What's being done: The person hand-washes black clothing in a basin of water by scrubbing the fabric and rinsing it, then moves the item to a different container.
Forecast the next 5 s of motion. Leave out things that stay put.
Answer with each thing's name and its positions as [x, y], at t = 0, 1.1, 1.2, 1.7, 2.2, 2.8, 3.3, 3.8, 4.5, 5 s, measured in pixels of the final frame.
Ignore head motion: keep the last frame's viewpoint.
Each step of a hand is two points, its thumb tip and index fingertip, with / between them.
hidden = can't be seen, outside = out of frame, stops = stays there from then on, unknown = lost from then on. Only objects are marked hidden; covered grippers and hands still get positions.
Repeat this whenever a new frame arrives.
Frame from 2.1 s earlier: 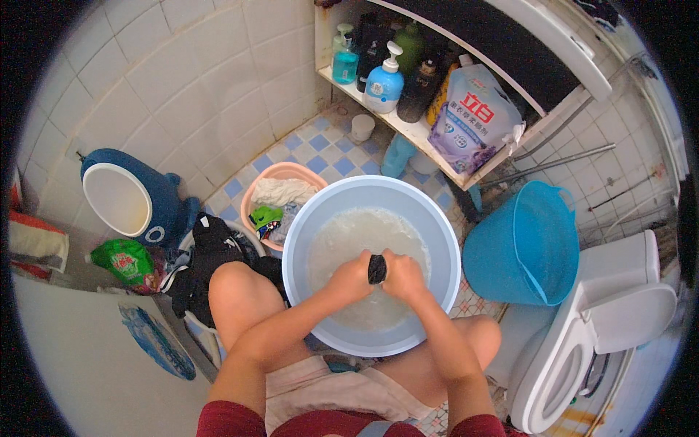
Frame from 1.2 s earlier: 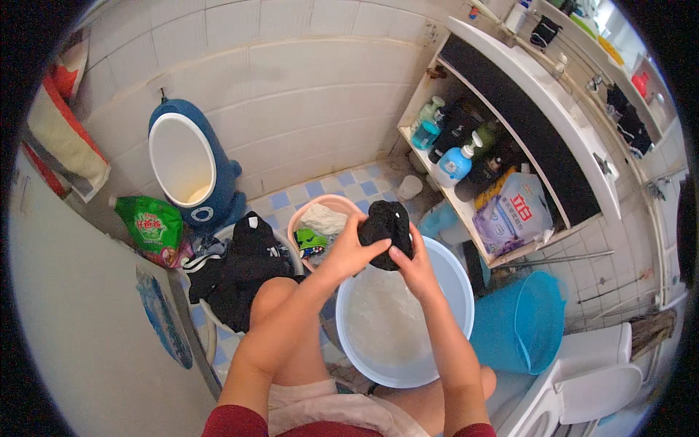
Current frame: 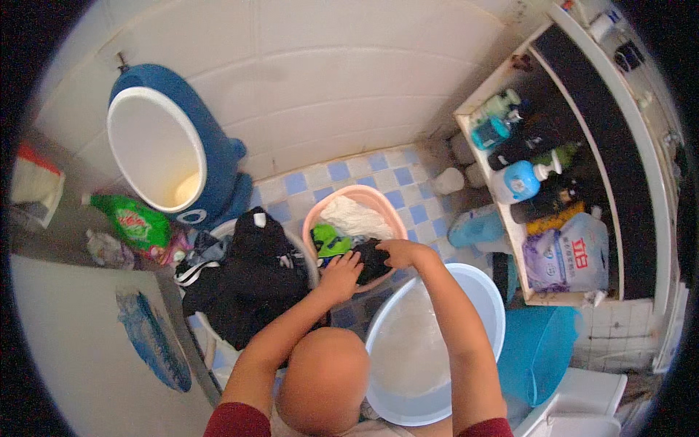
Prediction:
black pants: [260, 232] [260, 232] [260, 232] [260, 232] [260, 232] [266, 238] [269, 250] [277, 241] [297, 235] [371, 221]
black garment with white stripes: [246, 292] [260, 310] [260, 316] [254, 314] [258, 302] [256, 307] [252, 309] [249, 314] [245, 305] [245, 305]
left hand: [361, 284]/[365, 264] [257, 281]/[259, 264] [255, 270]/[255, 252] [242, 288]/[242, 268] [249, 325]/[254, 307] [281, 324]/[269, 286] [277, 324]/[263, 289] [273, 303]/[240, 260] [231, 232]/[229, 218] [230, 220]/[226, 216]
right hand: [391, 266]/[382, 252] [321, 296]/[317, 271] [320, 298]/[318, 265] [303, 309]/[292, 266] [312, 321]/[297, 294] [294, 278]/[292, 250] [289, 269]/[288, 261] [298, 245]/[295, 232] [354, 204]/[348, 195] [535, 149]/[532, 125]

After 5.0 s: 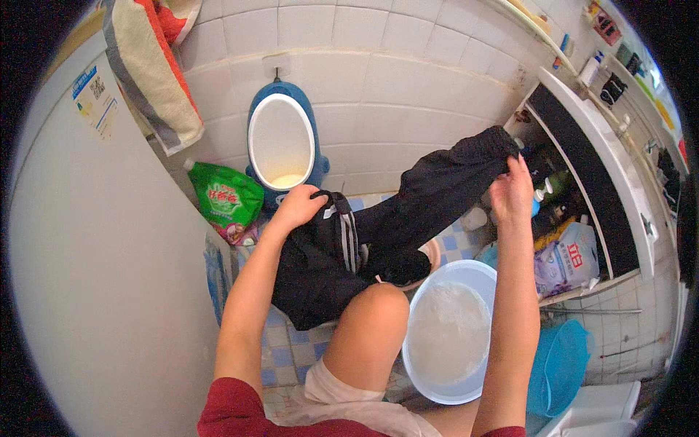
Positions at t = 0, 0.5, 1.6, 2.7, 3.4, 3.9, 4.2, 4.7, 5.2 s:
black pants: [421, 202] [478, 202] [529, 302] [469, 327] [455, 345] [478, 343] [466, 326] [465, 339] [486, 340]
left hand: [324, 200]/[318, 200] [414, 252]/[417, 211] [554, 258]/[552, 232] [437, 351]/[445, 331] [438, 309]/[438, 304] [461, 317]/[463, 307] [440, 347]/[453, 327] [446, 328]/[455, 316] [463, 318]/[471, 310]
right hand: [508, 156]/[505, 144] [559, 163]/[558, 147] [519, 300]/[541, 270] [441, 355]/[449, 334] [459, 351]/[459, 338] [478, 343]/[487, 328] [439, 355]/[450, 331] [457, 346]/[471, 324] [478, 342]/[489, 327]

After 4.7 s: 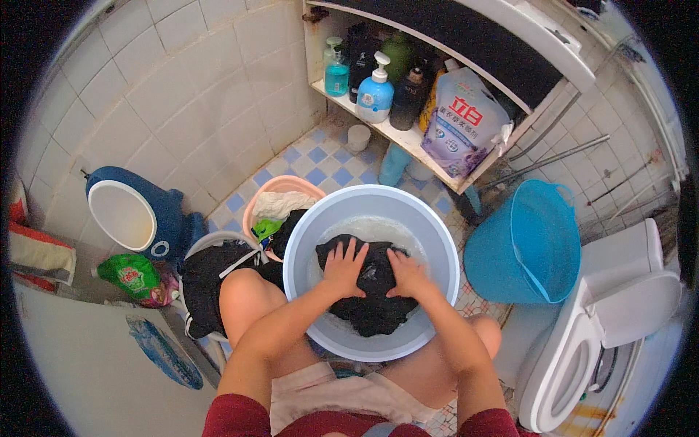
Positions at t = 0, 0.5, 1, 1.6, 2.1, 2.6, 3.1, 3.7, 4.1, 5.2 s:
black pants: [374, 282] [377, 279] [370, 289] [376, 288] [383, 272] [378, 274] [380, 256] [372, 268] stops
left hand: [362, 273]/[363, 257] [359, 260]/[363, 247] [362, 306]/[370, 280] [354, 272]/[359, 261] [346, 285]/[351, 262] [355, 290]/[368, 267] [345, 261]/[356, 228] [360, 292]/[367, 265] [354, 301]/[366, 270] [363, 289]/[366, 265]

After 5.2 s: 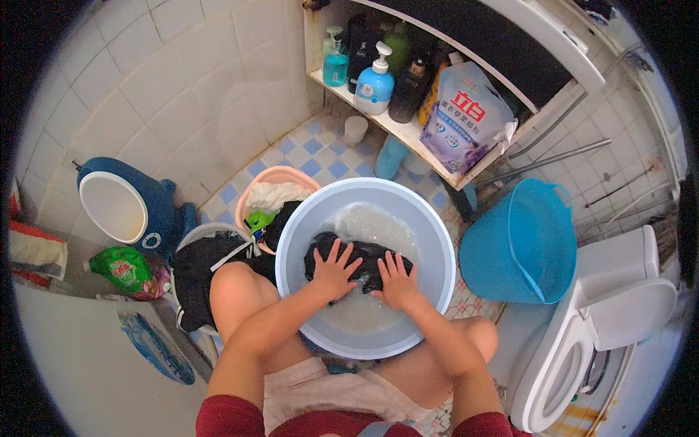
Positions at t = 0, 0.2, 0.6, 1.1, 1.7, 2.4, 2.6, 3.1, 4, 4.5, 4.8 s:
black pants: [365, 263] [363, 268] [364, 270] [355, 283] [367, 268] [357, 280] [359, 279] [353, 272] [358, 280] [356, 285] [352, 270]
left hand: [356, 284]/[359, 259] [352, 277]/[354, 263] [354, 270]/[345, 260] [359, 278]/[358, 248] [361, 264]/[363, 236] [356, 273]/[357, 253] [365, 275]/[369, 246] [358, 238]/[357, 228] [364, 259]/[364, 252] [360, 258]/[362, 247] [351, 240]/[350, 225]
right hand: [373, 292]/[381, 258] [375, 284]/[384, 262] [380, 275]/[389, 268] [374, 303]/[369, 284] [393, 258]/[396, 245] [386, 278]/[393, 268] [385, 270]/[385, 260] [371, 266]/[373, 235] [371, 263]/[373, 240] [367, 262]/[366, 243] [366, 270]/[372, 240]

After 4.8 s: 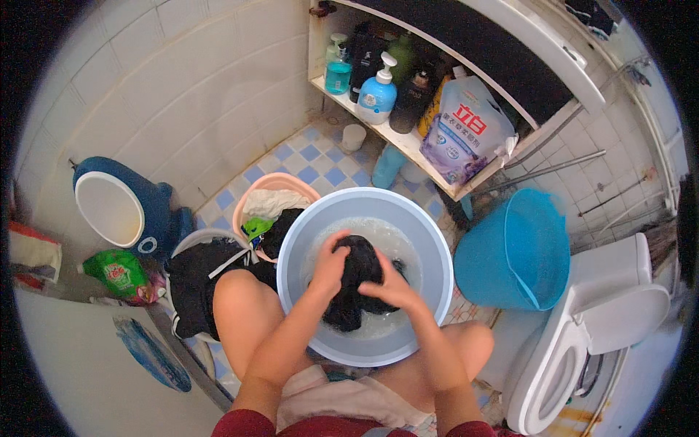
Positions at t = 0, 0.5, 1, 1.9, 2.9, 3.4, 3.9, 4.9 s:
black pants: [354, 280] [363, 281] [352, 292] [358, 292] [353, 294] [353, 293] [351, 282] [342, 289]
left hand: [353, 249]/[352, 235] [369, 257]/[371, 253] [358, 263]/[358, 251] [373, 272]/[370, 265] [369, 271]/[373, 267] [352, 261]/[362, 264] [349, 248]/[339, 239] [353, 287]/[344, 275]
right hand: [368, 280]/[373, 250] [397, 264]/[395, 249] [372, 287]/[365, 259] [387, 263]/[386, 243] [387, 267]/[382, 244] [371, 279]/[364, 257] [375, 272]/[385, 260] [363, 295]/[373, 267]

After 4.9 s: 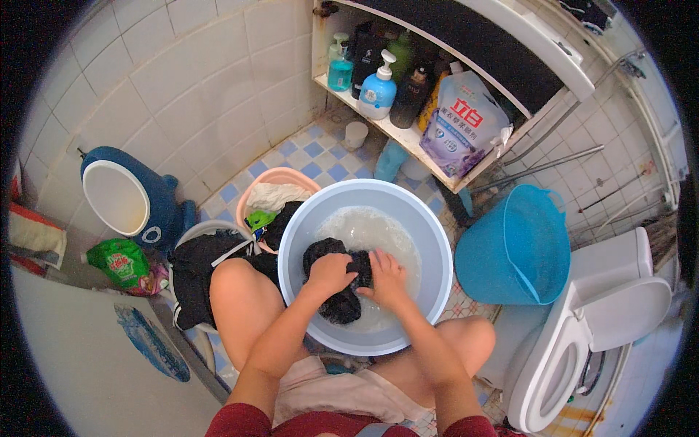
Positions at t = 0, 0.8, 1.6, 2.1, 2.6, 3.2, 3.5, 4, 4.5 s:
left hand: [353, 277]/[344, 265] [346, 235]/[348, 232] [364, 258]/[368, 251] [363, 257]/[369, 256] [345, 248]/[349, 240] [357, 255]/[362, 250] [372, 265]/[374, 258] [356, 252]/[357, 243] [361, 261]/[359, 256]
right hand: [363, 286]/[373, 259] [381, 256]/[381, 245] [370, 259]/[374, 238] [372, 263]/[371, 243] [352, 277]/[350, 251] [362, 269]/[361, 248] [373, 262]/[374, 245] [355, 278]/[354, 254] [372, 256]/[373, 241]

